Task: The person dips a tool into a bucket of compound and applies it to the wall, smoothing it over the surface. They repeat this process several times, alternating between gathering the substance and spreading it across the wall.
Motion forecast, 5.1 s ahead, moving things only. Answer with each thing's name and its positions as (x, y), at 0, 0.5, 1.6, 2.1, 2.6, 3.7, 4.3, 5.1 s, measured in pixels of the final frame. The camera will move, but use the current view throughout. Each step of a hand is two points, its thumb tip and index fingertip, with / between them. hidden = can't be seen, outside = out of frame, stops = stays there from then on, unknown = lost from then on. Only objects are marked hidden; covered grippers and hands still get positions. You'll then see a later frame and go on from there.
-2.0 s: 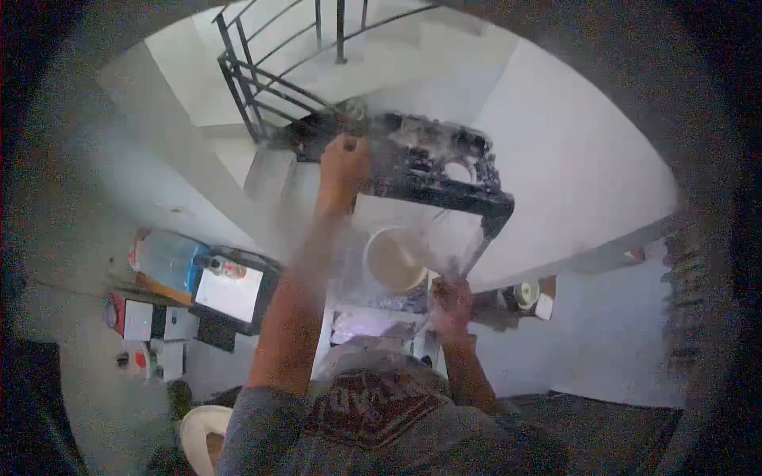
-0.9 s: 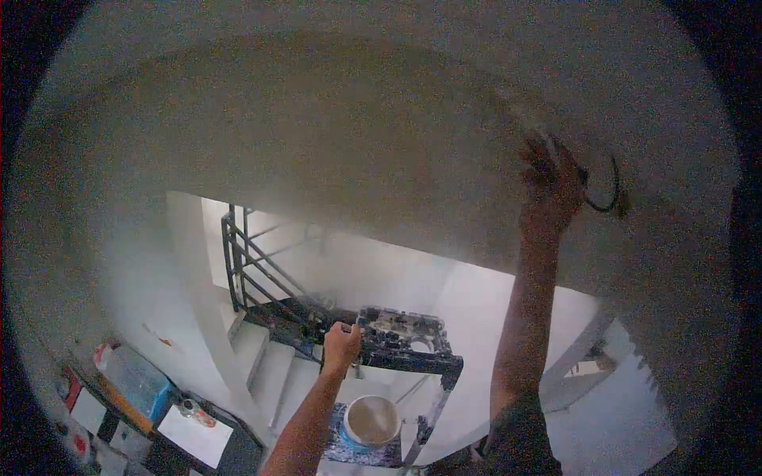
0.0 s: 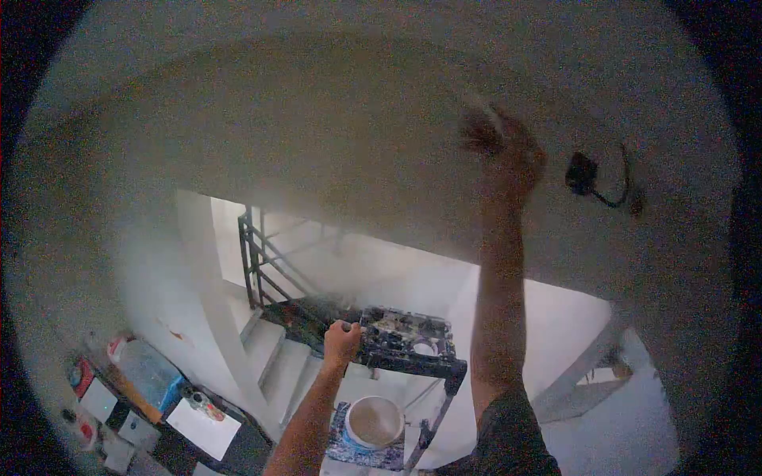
paint brush with pale handle: (486, 109) (534, 106) (512, 103) (517, 115) (506, 150) (440, 169) (435, 165) (441, 112)
right hand: (498, 128)/(499, 115) (549, 121)/(540, 111) (519, 114)/(518, 117) (501, 130)/(506, 124) (493, 157)/(492, 158) (451, 136)/(445, 148) (436, 161)/(438, 161) (432, 116)/(450, 116)

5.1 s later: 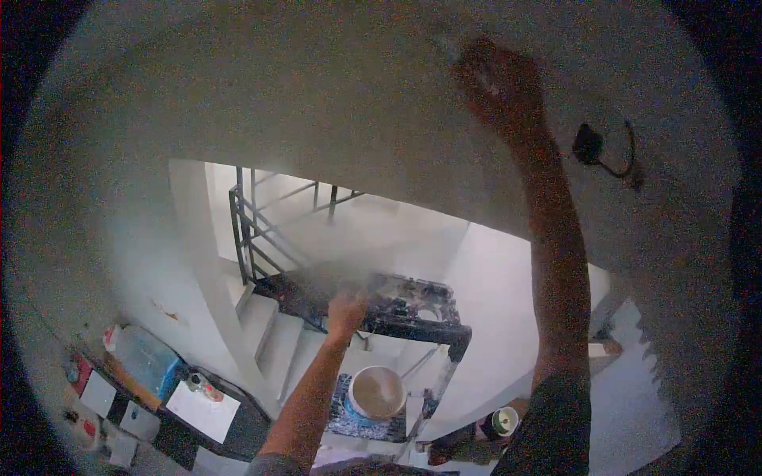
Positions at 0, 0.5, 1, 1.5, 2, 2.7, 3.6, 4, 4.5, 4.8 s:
paint brush with pale handle: (467, 62) (468, 76) (385, 207) (446, 78) (421, 209) (432, 114) (451, 131) (407, 219) (425, 204) (452, 144)
right hand: (458, 64)/(474, 66) (460, 84)/(465, 65) (386, 222)/(394, 208) (442, 99)/(447, 75) (413, 223)/(410, 209) (434, 98)/(433, 115) (446, 142)/(448, 124) (407, 235)/(402, 221) (424, 226)/(421, 209) (452, 159)/(454, 137)

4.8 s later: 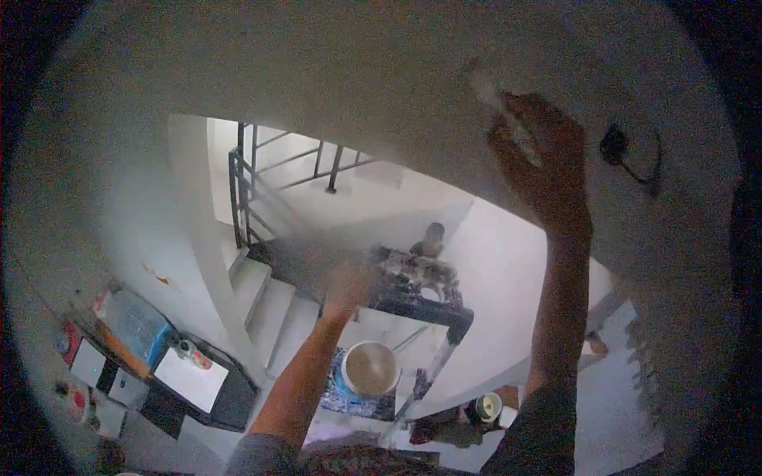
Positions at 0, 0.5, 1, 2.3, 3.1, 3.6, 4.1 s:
paint brush with pale handle: (500, 109) (463, 275) (382, 373) (383, 372) (384, 378) (394, 382) (410, 366)
left hand: (365, 277)/(364, 273) (363, 268)/(350, 263) (359, 267)/(350, 268) (362, 266)/(354, 269) (359, 266)/(351, 269) (355, 265)/(347, 270) (354, 271)/(349, 270)
right hand: (497, 126)/(504, 102) (461, 291)/(467, 279) (380, 374)/(382, 369) (393, 385)/(389, 383) (396, 394)/(391, 390) (404, 391)/(396, 388) (413, 378)/(414, 367)

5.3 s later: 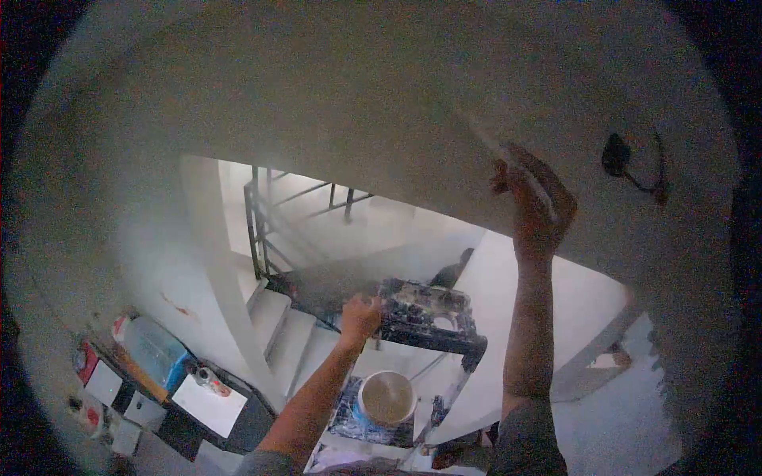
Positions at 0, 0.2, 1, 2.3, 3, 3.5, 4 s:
paint brush with pale handle: (500, 152) (462, 200) (477, 194) (488, 195) (474, 150) (494, 114) (525, 130)
right hand: (515, 168)/(511, 154) (478, 208)/(477, 201) (490, 208)/(490, 193) (468, 199)/(473, 182) (480, 163)/(480, 158) (495, 124)/(493, 124) (519, 148)/(523, 147)

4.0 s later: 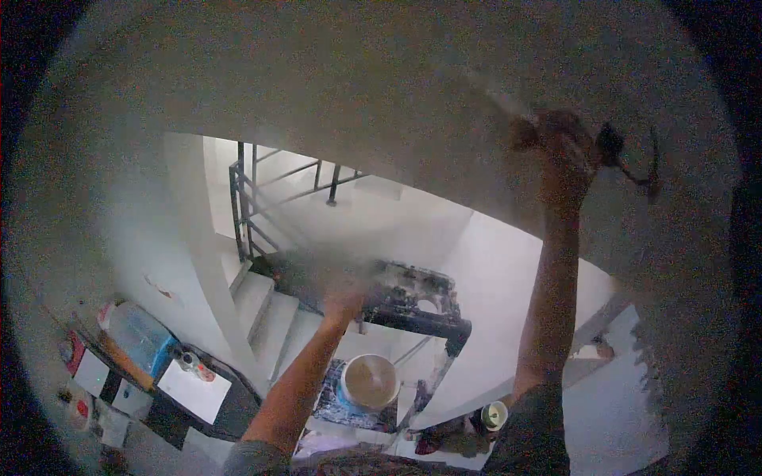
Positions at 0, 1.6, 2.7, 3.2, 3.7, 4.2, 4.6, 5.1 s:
paint brush with pale handle: (522, 112) (480, 348) (477, 367) (477, 367) (451, 314) (465, 123) (454, 56) (434, 36)
left hand: (364, 282)/(353, 284) (339, 287)/(337, 278) (333, 278)/(328, 273) (329, 280)/(330, 282) (346, 292)/(340, 288) (351, 287)/(348, 295) (352, 287)/(345, 291) (352, 287)/(343, 291)
right hand: (515, 130)/(519, 130) (487, 359)/(482, 350) (493, 376)/(476, 369) (498, 379)/(476, 376) (467, 331)/(456, 317) (463, 139)/(464, 111) (442, 68)/(445, 51) (453, 43)/(454, 33)

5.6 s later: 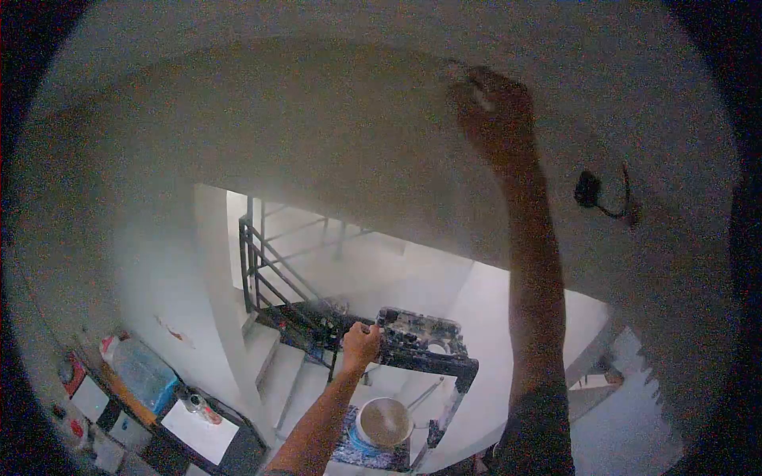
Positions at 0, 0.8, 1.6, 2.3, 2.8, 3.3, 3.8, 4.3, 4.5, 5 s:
paint brush with pale handle: (468, 81) (422, 88) (421, 90) (430, 192) (417, 198) (431, 192) (440, 195) (457, 156) (449, 178) (445, 149)
right hand: (454, 90)/(467, 80) (406, 95)/(417, 80) (411, 91)/(432, 80) (416, 205)/(419, 192) (410, 210)/(410, 198) (426, 195)/(425, 178) (438, 196)/(439, 191) (457, 161)/(454, 144) (449, 188)/(443, 166) (439, 146)/(443, 144)

